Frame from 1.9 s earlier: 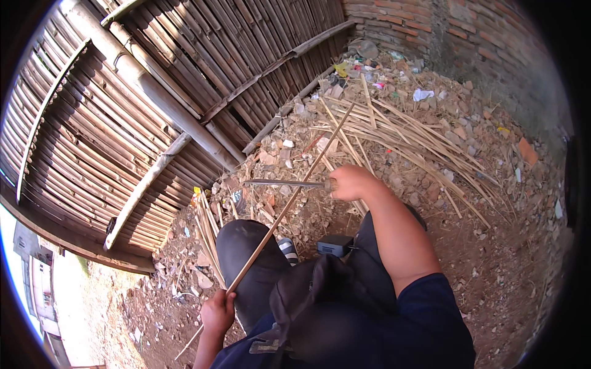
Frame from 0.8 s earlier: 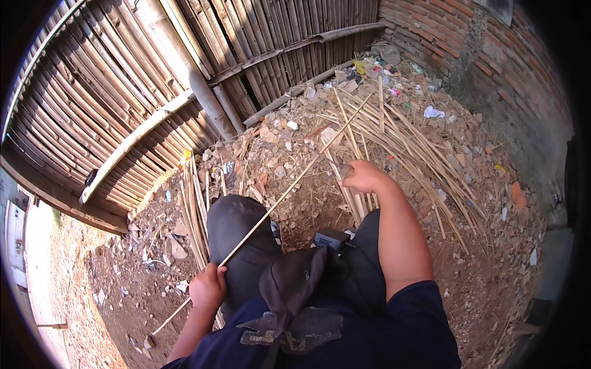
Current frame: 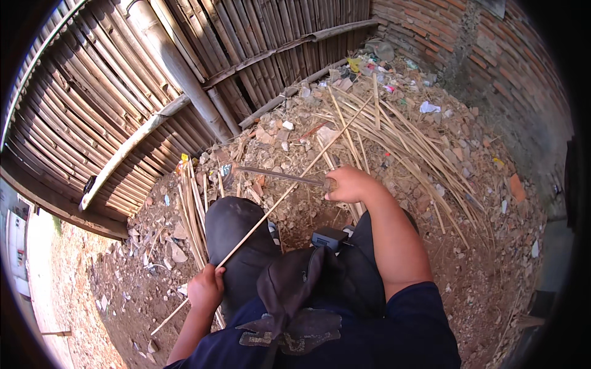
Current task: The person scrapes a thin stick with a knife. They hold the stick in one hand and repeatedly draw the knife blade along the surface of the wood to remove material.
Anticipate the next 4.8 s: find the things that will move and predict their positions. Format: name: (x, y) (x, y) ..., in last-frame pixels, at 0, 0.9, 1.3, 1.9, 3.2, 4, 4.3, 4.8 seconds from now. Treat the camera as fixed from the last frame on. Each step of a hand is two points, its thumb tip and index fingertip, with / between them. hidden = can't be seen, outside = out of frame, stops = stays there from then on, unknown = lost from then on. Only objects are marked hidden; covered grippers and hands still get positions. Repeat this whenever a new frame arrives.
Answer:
long knife: (288, 177) (284, 179) (284, 180) (324, 154) (322, 160) (277, 182) (286, 171) (279, 177)
right hand: (330, 198)/(330, 176) (326, 198)/(329, 181) (329, 198)/(331, 180) (333, 190)/(338, 176) (330, 189)/(336, 178) (319, 200)/(321, 186) stops

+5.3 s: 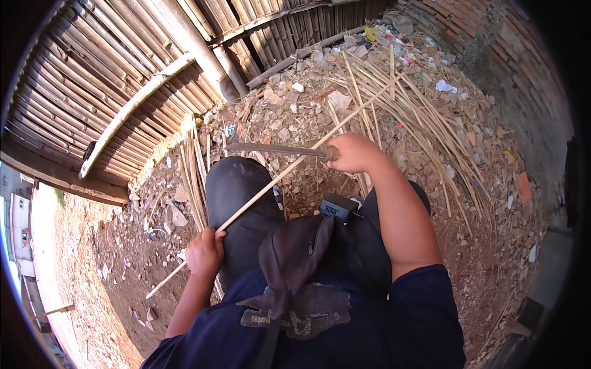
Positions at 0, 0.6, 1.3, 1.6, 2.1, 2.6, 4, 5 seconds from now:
long knife: (284, 149) (345, 108) (293, 140) (303, 121) (298, 128) (300, 126) (295, 130) (279, 147)
left hand: (222, 231)/(212, 239) (223, 230)/(212, 236) (222, 230)/(211, 236) (220, 230)/(210, 237) (221, 229)/(210, 237) (220, 227)/(210, 236) (216, 244)/(207, 257) (221, 238)/(212, 246)
right hand: (334, 163)/(335, 150) (356, 142)/(360, 134) (338, 161)/(342, 148) (339, 153)/(344, 141) (335, 161)/(338, 143) (336, 158)/(341, 140) (337, 157)/(338, 143) (326, 166)/(327, 149)

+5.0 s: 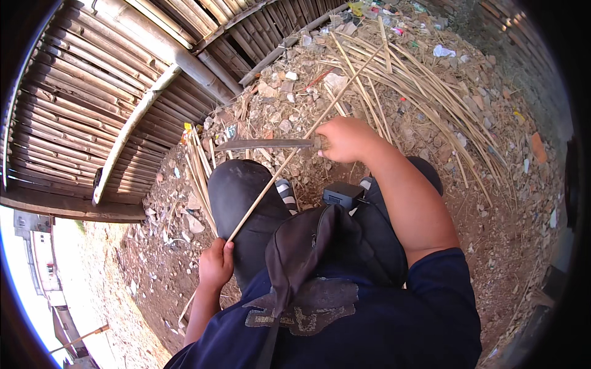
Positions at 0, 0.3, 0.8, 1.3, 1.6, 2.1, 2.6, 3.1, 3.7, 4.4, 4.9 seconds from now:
long knife: (274, 143) (295, 112) (296, 116) (283, 135) (306, 104) (298, 106) (294, 117) (295, 115) (292, 119) (323, 89) (322, 91)
right hand: (326, 155)/(325, 137) (333, 143)/(335, 124) (338, 143)/(339, 122) (329, 153)/(332, 135) (338, 141)/(344, 123) (337, 136)/(343, 120) (336, 142)/(340, 128) (339, 141)/(340, 124) (340, 140)/(342, 125) (347, 124)/(354, 113) (348, 123)/(356, 109)

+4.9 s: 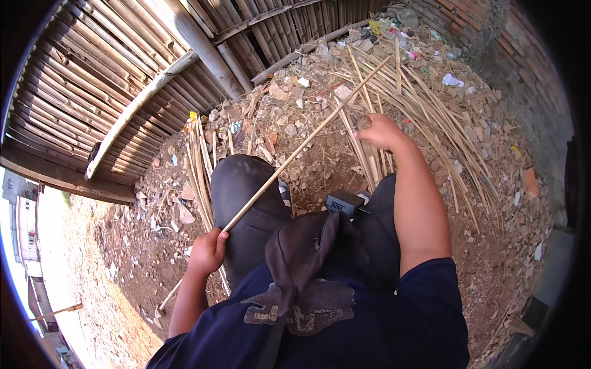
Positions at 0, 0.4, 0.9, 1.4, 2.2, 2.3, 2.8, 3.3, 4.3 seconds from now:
long knife: (333, 101) (325, 106) (322, 102) (321, 106) (296, 129) (309, 121) (317, 114) (325, 105) (315, 107)
right hand: (354, 136)/(362, 123) (348, 148)/(351, 131) (349, 146)/(354, 136) (349, 146)/(352, 130) (343, 154)/(344, 137) (347, 152)/(349, 137) (349, 149)/(352, 134) (347, 145)/(353, 131) (347, 144)/(350, 130)

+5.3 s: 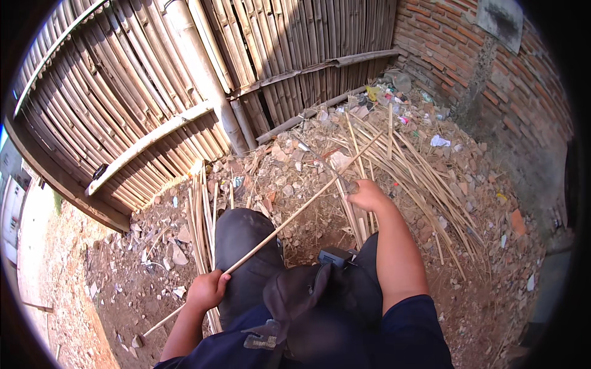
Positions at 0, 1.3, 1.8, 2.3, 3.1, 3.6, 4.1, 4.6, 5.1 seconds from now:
long knife: (330, 168) (300, 183) (306, 181) (307, 180) (320, 171) (321, 173) (314, 170) (318, 167) (318, 164)

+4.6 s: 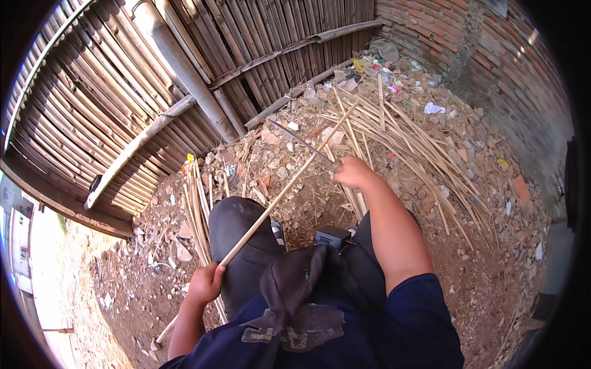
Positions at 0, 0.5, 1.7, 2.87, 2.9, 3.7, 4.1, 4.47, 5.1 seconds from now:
long knife: (308, 146) (308, 142) (306, 144) (298, 156) (298, 156) (272, 181) (271, 187) (277, 179) (322, 151)
right hand: (333, 178)/(337, 171) (335, 178)/(337, 170) (337, 174)/(340, 162) (332, 182)/(333, 167) (332, 182)/(333, 167) (314, 197)/(317, 183) (314, 198)/(313, 185) (321, 195)/(320, 184) (341, 187)/(347, 175)

